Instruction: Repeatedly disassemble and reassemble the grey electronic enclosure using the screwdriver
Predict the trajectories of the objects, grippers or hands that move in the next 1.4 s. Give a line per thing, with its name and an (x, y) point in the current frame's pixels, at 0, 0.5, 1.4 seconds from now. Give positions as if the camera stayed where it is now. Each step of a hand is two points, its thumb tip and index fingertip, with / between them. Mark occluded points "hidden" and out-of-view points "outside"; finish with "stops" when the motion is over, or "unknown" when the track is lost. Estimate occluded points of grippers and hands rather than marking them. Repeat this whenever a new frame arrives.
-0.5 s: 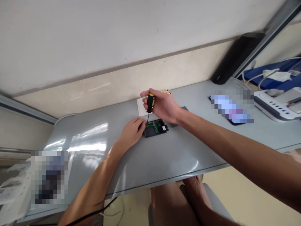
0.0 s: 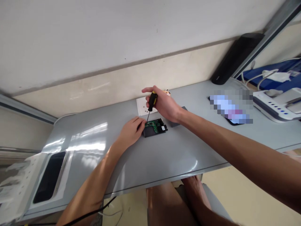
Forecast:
black and yellow screwdriver: (151, 104) (152, 103) (179, 115)
grey enclosure cover: (177, 117) (177, 117) (171, 119)
left hand: (143, 122)/(145, 126) (144, 122)/(145, 127) (150, 136)/(148, 116)
right hand: (149, 82)/(147, 97) (145, 96)/(151, 102) (175, 125)/(165, 117)

